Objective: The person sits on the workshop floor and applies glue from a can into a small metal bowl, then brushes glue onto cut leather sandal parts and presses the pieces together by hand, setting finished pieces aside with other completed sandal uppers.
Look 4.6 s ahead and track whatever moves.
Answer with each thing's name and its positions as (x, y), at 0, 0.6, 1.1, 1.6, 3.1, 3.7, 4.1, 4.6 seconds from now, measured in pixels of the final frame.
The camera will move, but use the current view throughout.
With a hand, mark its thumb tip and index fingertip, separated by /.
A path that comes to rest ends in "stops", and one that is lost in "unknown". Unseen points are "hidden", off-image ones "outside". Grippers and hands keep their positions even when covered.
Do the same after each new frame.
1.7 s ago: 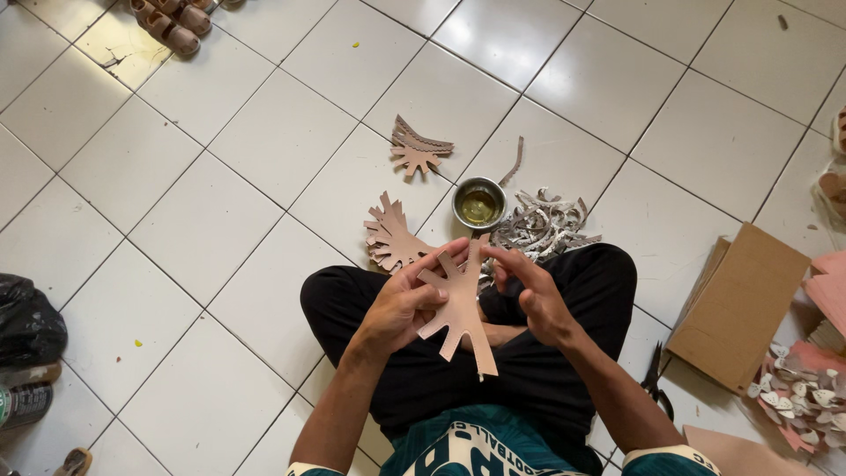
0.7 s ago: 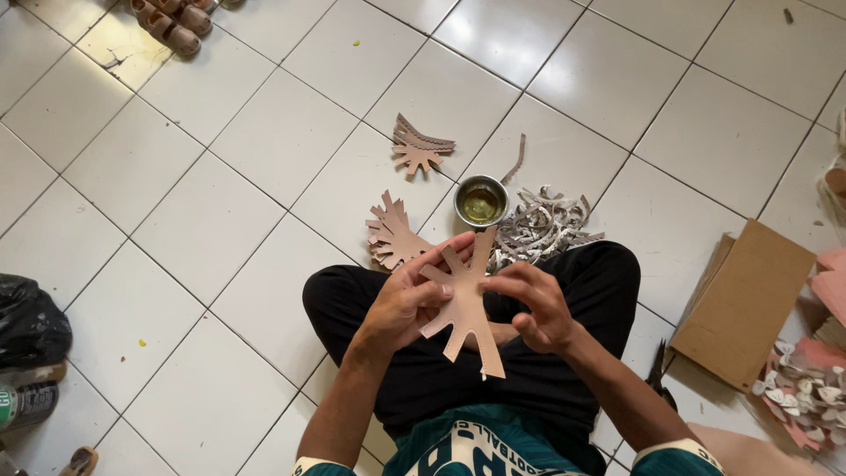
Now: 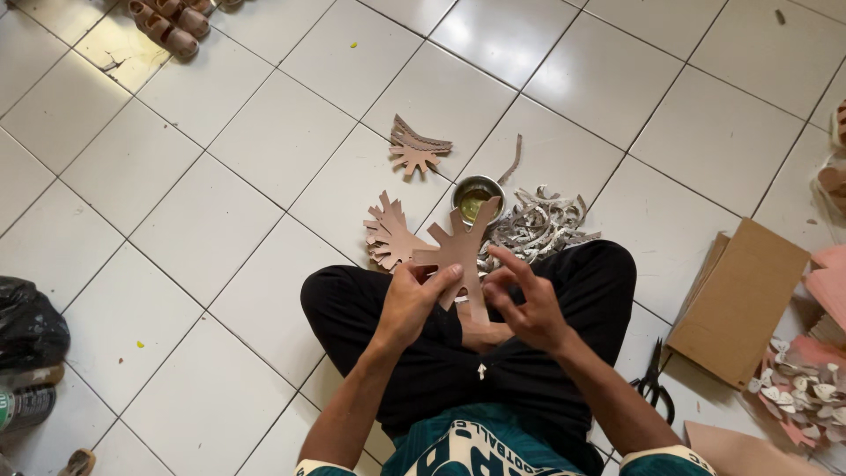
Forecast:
tan leather sandal upper cutout: (460, 254) (467, 257) (467, 252) (464, 226) (461, 226) (454, 222) (430, 212) (417, 226)
left hand: (458, 271)/(461, 266) (461, 276)/(468, 272) (458, 272)/(464, 266) (462, 264)/(470, 253) (455, 266)/(464, 255) (454, 262)/(461, 251) (434, 249)/(427, 235) (420, 241)/(412, 229)
right hand: (490, 289)/(494, 246) (504, 283)/(490, 252) (506, 291)/(484, 270) (487, 290)/(492, 245) (495, 301)/(478, 291) (493, 299)/(472, 285) (491, 308)/(473, 297) (527, 192)/(553, 152)

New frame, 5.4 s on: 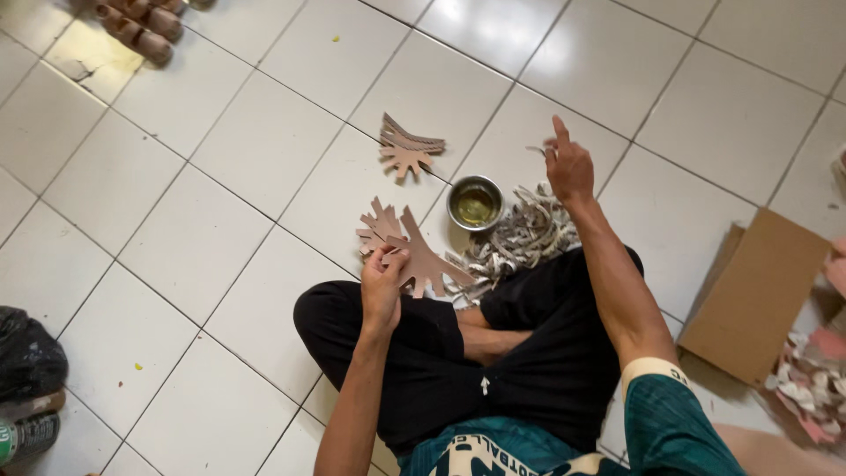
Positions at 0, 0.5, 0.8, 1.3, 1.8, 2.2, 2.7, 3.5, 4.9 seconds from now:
tan leather sandal upper cutout: (420, 259) (432, 272) (455, 279) (488, 281) (472, 293) (474, 293) (484, 290) (473, 293) (466, 285)
thin tan leather strip: (541, 151) (532, 176) (553, 183) (482, 271) (470, 273) (467, 268) (471, 260) (470, 272) (466, 264)
left hand: (404, 252)/(405, 241) (414, 263)/(416, 249) (443, 261)/(440, 254) (467, 256)/(473, 241) (457, 254)/(473, 252) (457, 256)/(474, 251) (462, 262)/(456, 238) (459, 254)/(465, 247) (459, 260)/(460, 253)
right hand: (543, 145)/(553, 106) (525, 186)/(532, 150) (558, 182)/(587, 149) (504, 276)/(512, 229) (482, 289)/(498, 239) (477, 276)/(489, 233) (495, 266)/(512, 219) (483, 279)/(497, 234) (480, 272)/(482, 234)

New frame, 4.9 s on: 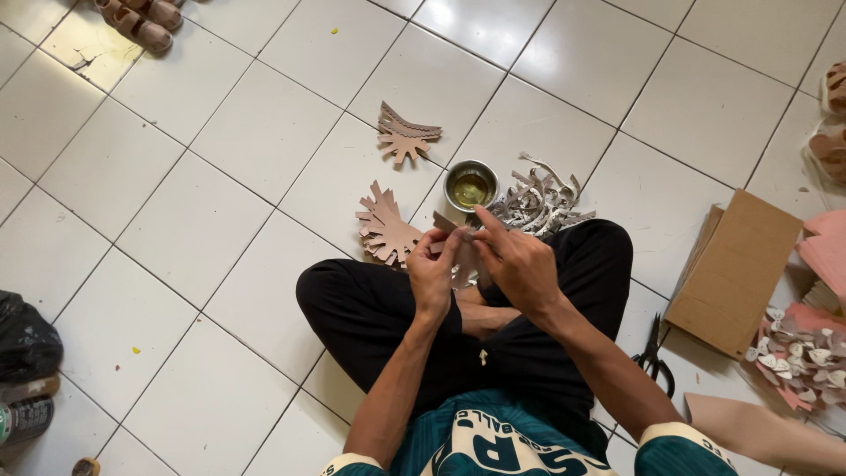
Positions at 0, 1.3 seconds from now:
right hand: (476, 245)/(479, 206) (501, 226)/(524, 188)

